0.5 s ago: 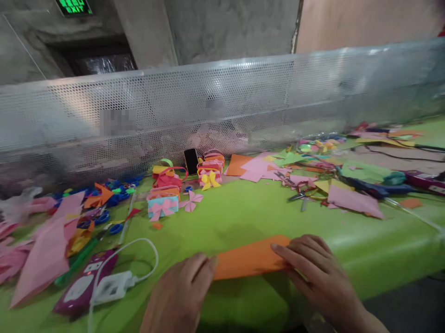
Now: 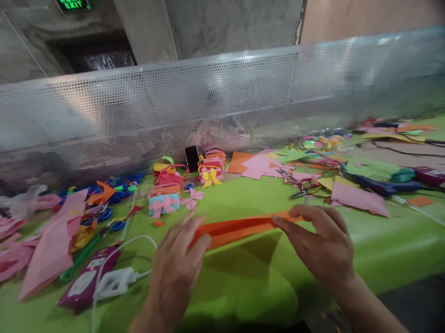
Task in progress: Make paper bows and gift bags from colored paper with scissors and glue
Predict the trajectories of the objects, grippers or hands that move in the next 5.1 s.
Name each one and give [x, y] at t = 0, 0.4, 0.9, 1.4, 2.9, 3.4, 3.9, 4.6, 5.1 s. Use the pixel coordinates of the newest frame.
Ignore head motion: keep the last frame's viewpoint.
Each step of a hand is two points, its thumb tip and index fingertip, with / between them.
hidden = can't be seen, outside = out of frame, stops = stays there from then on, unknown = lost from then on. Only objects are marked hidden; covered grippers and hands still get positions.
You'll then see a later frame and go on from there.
large orange paper sheet: [240, 228] [229, 235] [237, 254] [233, 243] [232, 244] [235, 245] [234, 241] [228, 241] [225, 239]
left hand: [204, 239]/[208, 236] [196, 269]/[208, 263] [197, 274]/[201, 274] [195, 254]/[190, 267] unknown
right hand: [281, 216]/[277, 221] [283, 248]/[271, 250] [286, 246]/[285, 251] [276, 231]/[285, 239] [279, 226]/[287, 236] [279, 227]/[288, 236] [281, 231]/[289, 236] [281, 230]/[288, 233] [265, 245]/[262, 231]

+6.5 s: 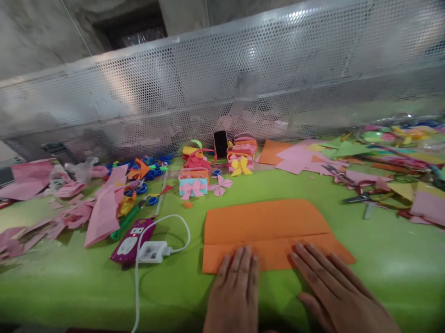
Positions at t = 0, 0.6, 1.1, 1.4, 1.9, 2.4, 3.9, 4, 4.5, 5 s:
large orange paper sheet: [268, 235] [295, 228] [289, 271] [277, 263] [269, 251] [268, 243] [266, 242] [266, 242] [273, 243] [273, 244]
left hand: [257, 296]/[258, 259] [278, 316]/[270, 263] [245, 275]/[270, 263] [249, 278]/[263, 254] [237, 286]/[237, 274] [218, 246]/[211, 247] [219, 242]/[211, 246] [219, 242]/[211, 246] [221, 244]/[211, 250] [218, 245]/[215, 244]
right hand: [297, 293]/[288, 254] [304, 286]/[293, 255] [346, 301]/[314, 267] [310, 301]/[288, 275] [354, 287]/[339, 283] [336, 246]/[339, 257] [330, 239]/[339, 256] [330, 239]/[338, 256] [329, 243]/[337, 257] [329, 250]/[337, 257]

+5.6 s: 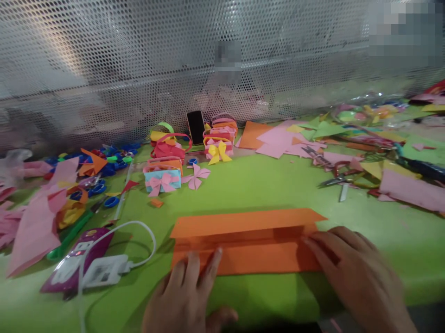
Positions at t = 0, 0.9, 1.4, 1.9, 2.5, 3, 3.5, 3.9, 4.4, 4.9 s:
large orange paper sheet: [247, 241] [245, 239] [242, 239] [249, 244] [262, 249] [266, 251] [249, 272] [234, 261] [239, 252] [242, 254]
left hand: [227, 308]/[217, 251] [218, 309]/[233, 251] unknown
right hand: [309, 240]/[309, 242] [261, 294]/[261, 253] [285, 298]/[283, 259] [366, 300]/[365, 258] [288, 307]/[279, 268] [288, 304]/[284, 269] [294, 306]/[277, 283] [285, 258]/[281, 263] [269, 250]/[265, 236] [271, 252]/[269, 247]

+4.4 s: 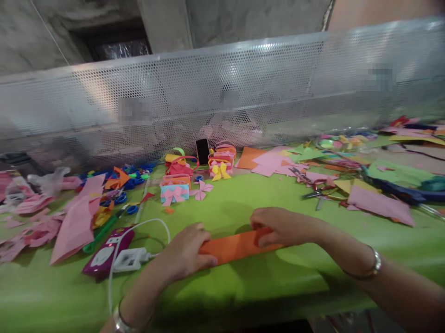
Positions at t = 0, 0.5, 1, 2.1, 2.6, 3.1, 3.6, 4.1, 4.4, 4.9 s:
large orange paper sheet: [236, 246] [238, 245] [236, 238] [241, 232] [233, 236] [233, 238] [244, 233] [229, 205] [222, 198] [227, 209]
left hand: [215, 256]/[210, 249] [222, 251]/[216, 256] [210, 234]/[209, 242] [210, 244]/[236, 234] [268, 256]/[258, 224] [205, 293]/[195, 246] unknown
right hand: [260, 245]/[257, 235] [260, 244]/[259, 241] [266, 218]/[267, 223] [286, 236]/[285, 213] [261, 259]/[254, 226] [264, 259]/[254, 228] [272, 242]/[265, 230] [232, 218]/[232, 209] [231, 206]/[226, 201] [233, 198]/[228, 194]

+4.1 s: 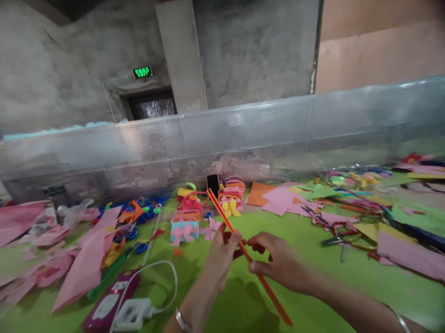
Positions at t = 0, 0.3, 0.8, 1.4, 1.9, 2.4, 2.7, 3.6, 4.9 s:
large orange paper sheet: [243, 250] [236, 239] [241, 254] [250, 257] [242, 249] [234, 211] [235, 214] [243, 238] [247, 244]
left hand: [241, 228]/[235, 224] [236, 229]/[234, 225] [242, 249]/[238, 234] [230, 248]/[232, 231] [218, 239]/[224, 226] [218, 235]/[218, 215] [212, 216]/[216, 213] [215, 219]/[215, 220] [215, 223]/[215, 215]
right hand: [247, 265]/[247, 254] [245, 251]/[240, 244] [247, 240]/[242, 235] [259, 245]/[242, 224] [263, 237]/[250, 229] [261, 218]/[262, 223] [258, 221]/[264, 226] [264, 215]/[265, 217] [269, 209]/[269, 217]

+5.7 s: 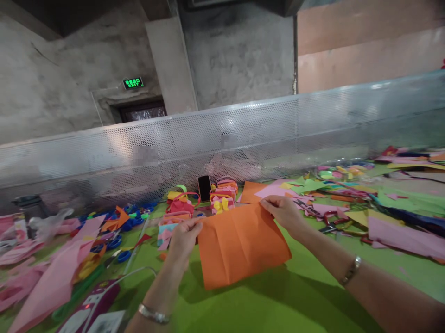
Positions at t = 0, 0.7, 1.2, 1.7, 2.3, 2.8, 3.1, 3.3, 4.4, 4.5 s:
large orange paper sheet: [241, 243] [246, 263] [247, 265] [246, 264] [247, 261] [248, 264] stops
left hand: [208, 223]/[208, 218] [204, 252]/[213, 251] [204, 251]/[217, 248] [219, 242]/[222, 245] [243, 246]/[239, 242] [250, 253]/[255, 239] [256, 257]/[261, 247] stops
right hand: [260, 202]/[266, 212] [255, 230]/[257, 224] [257, 228]/[255, 232] [253, 233]/[252, 228] [252, 231]/[251, 224] [255, 228]/[254, 221] [253, 225]/[254, 224] [259, 292]/[253, 283] [284, 295]/[273, 269] [269, 290]/[260, 264]

